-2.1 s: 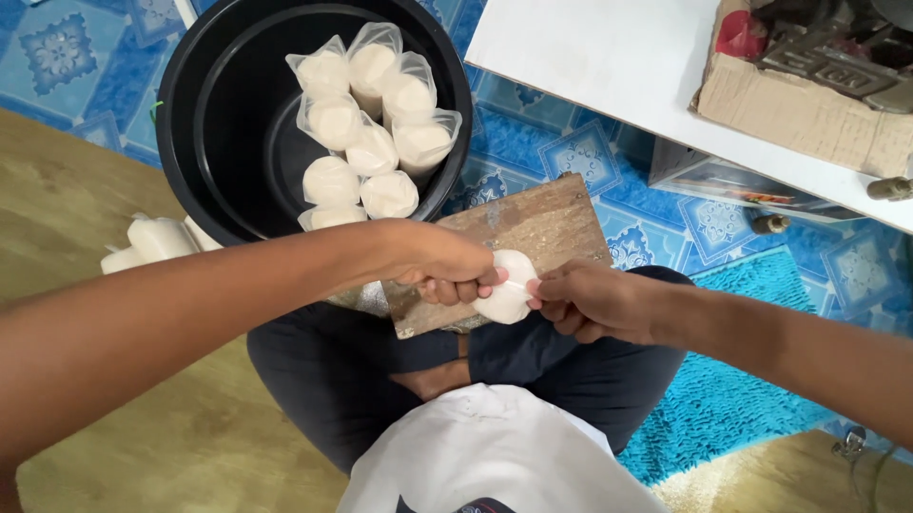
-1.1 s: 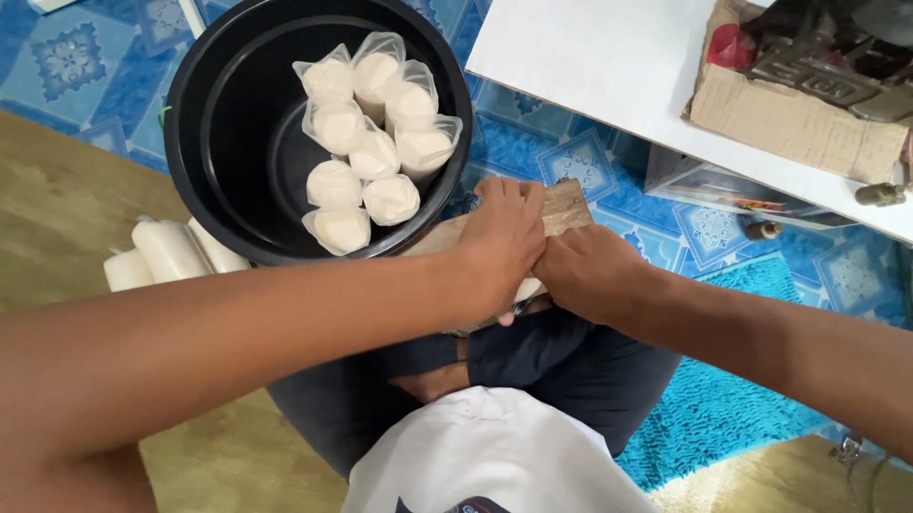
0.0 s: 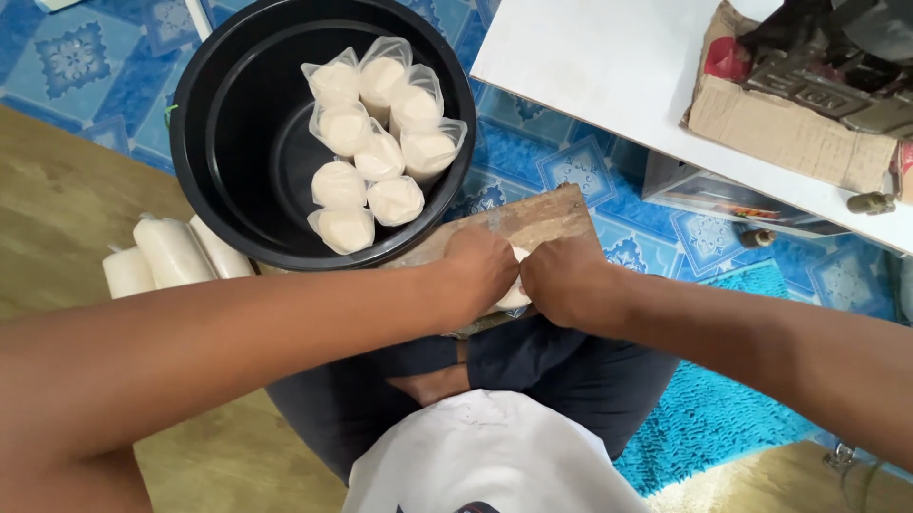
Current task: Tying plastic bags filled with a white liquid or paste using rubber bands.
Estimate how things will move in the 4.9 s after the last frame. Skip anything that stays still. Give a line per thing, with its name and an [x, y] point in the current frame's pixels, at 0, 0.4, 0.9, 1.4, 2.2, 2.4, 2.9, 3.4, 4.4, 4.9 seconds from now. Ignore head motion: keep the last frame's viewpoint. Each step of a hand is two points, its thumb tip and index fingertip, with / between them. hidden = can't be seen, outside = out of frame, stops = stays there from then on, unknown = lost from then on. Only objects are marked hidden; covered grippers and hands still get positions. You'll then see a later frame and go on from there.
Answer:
plastic bag of white paste: [515, 281] [515, 299] [522, 326] [528, 284] [656, 206] [735, 327] [525, 320] [540, 250] [867, 258] [467, 311]
left hand: [496, 268]/[487, 277] [506, 308]/[476, 298] [539, 312]/[480, 344] [508, 294]/[489, 293] [664, 264]/[637, 258] [659, 457]/[669, 444] [483, 317]/[468, 325] [514, 213]/[492, 240] [692, 432]/[762, 345] [480, 363]/[446, 361]
right hand: [533, 296]/[553, 292] [544, 300]/[566, 323] [548, 303]/[580, 354] [562, 307]/[555, 318] [611, 272]/[605, 271] [690, 328]/[660, 308] [598, 263]/[575, 281] [591, 208]/[610, 237] [687, 255]/[676, 280] [537, 325]/[555, 322]

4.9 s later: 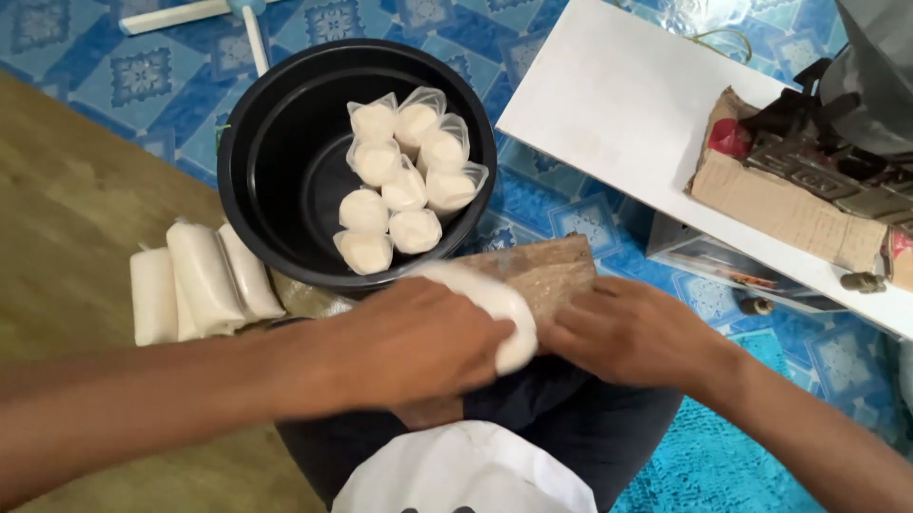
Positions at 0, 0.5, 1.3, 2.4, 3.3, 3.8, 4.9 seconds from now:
plastic bag of white paste: [485, 313] [506, 281] [504, 280] [506, 277] [507, 276] [507, 281] [523, 292]
left hand: [492, 360]/[460, 358] [494, 260]/[472, 285] [491, 267]/[490, 291] [503, 265]/[503, 271] [498, 267]/[501, 278] [501, 267]/[503, 285] [502, 297]/[514, 273]
right hand: [546, 330]/[562, 333] [542, 275]/[554, 269] [530, 271]/[524, 292] [521, 276]/[554, 253] [511, 285]/[520, 266] [520, 271]/[524, 274] [514, 290]/[535, 263]

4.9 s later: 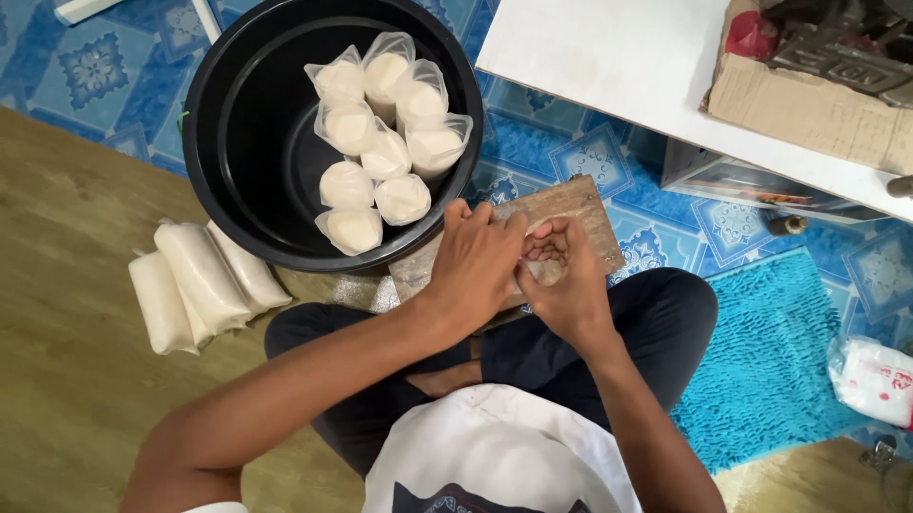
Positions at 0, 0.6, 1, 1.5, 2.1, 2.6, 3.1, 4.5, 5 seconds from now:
plastic bag of white paste: [525, 268] [517, 256] [523, 257] [503, 262] [506, 252] [503, 249] [503, 244] stops
left hand: [503, 275]/[512, 250] [511, 247]/[504, 238] [507, 242]/[511, 243] [497, 233]/[493, 237] [495, 236]/[491, 240] [507, 252]/[498, 239] [497, 218]/[496, 239] [511, 238]/[503, 220] [517, 232]/[507, 209]
right hand: [515, 267]/[535, 235] [519, 260]/[528, 257] [517, 257]/[529, 266] [522, 245]/[538, 249] [525, 274]/[552, 252] [516, 260]/[523, 246] [515, 246]/[514, 248] [527, 221]/[550, 212] [524, 228]/[515, 213]

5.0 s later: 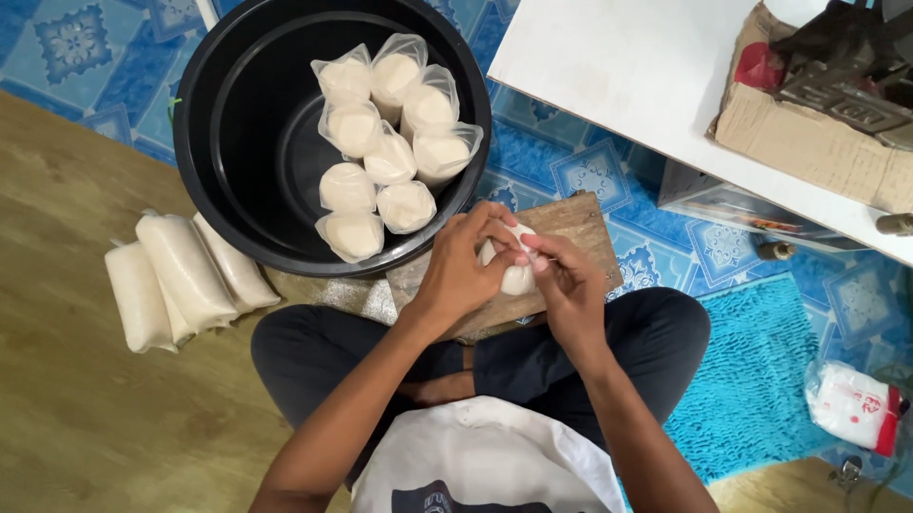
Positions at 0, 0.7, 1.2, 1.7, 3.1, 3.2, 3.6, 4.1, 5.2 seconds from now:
plastic bag of white paste: [514, 262] [509, 266] [511, 265] [509, 266] [515, 266] [513, 263] [512, 265] [513, 267] [512, 311]
left hand: [524, 256]/[516, 232] [505, 262]/[518, 221] [514, 257]/[512, 226] [518, 266]/[522, 252] [521, 261]/[513, 253] [519, 265]/[514, 256] [520, 259]/[501, 257] [507, 237]/[500, 255] [522, 364]/[517, 326]
right hand: [531, 252]/[523, 236] [532, 251]/[531, 244] [530, 257]/[530, 251] [511, 302]/[538, 272] [528, 268]/[541, 269] [527, 268]/[537, 266] [524, 264]/[526, 266] [531, 269]/[518, 277] [569, 241]/[500, 247]

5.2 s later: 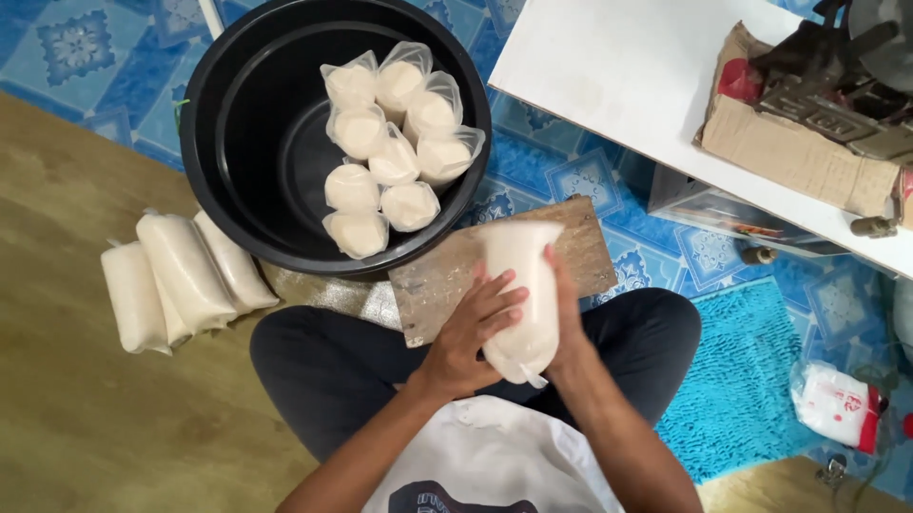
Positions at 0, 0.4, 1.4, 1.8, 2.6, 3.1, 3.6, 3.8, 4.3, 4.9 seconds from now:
plastic bag of white paste: [519, 299] [705, 181] [473, 312] [332, 354] [147, 295] [100, 263] [129, 261] [130, 262] [74, 285] [74, 285]
left hand: [530, 348]/[527, 309] [500, 262]/[531, 244] [455, 291]/[442, 235] [332, 378]/[325, 285] [212, 337]/[177, 291] [144, 268]/[104, 275] [167, 264]/[131, 285] [170, 267]/[116, 281] [216, 226]/[201, 213] [336, 69]/[322, 98]
right hand: [571, 235]/[506, 242] [682, 260]/[662, 107] [526, 220]/[442, 219] [372, 285]/[315, 321] [257, 287]/[246, 380] [316, 297]/[306, 338] [349, 298]/[336, 332] [347, 301]/[334, 333] [349, 255]/[345, 262] [369, 62]/[375, 40]

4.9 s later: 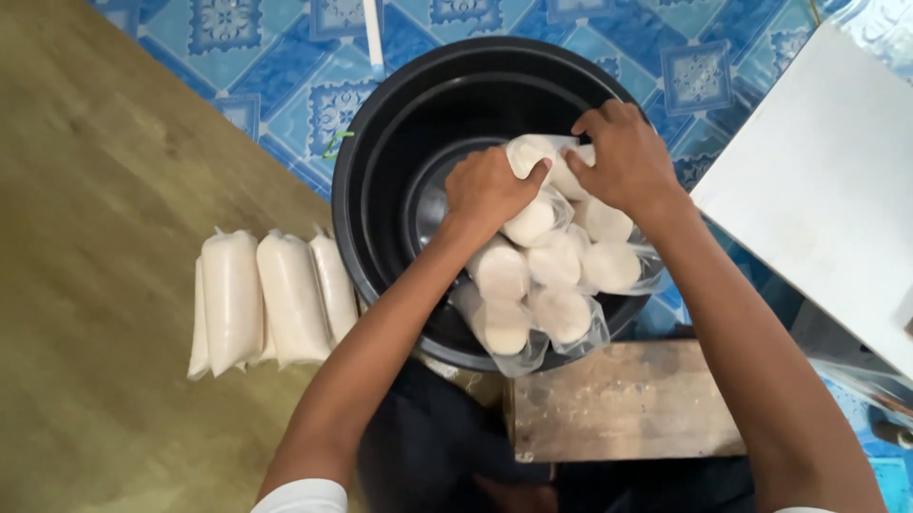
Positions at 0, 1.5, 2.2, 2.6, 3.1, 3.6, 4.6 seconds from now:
plastic bag of white paste: [529, 157] [664, 260] [674, 461] [673, 463] [699, 455] [684, 466] [657, 442]
left hand: [543, 168]/[506, 183] [673, 264]/[623, 297] outside [675, 510]/outside outside/[731, 462] outside [682, 494]/[687, 501]
right hand: [571, 160]/[584, 136] [841, 264]/[814, 297] outside outside outside outside [775, 500]/[759, 483]

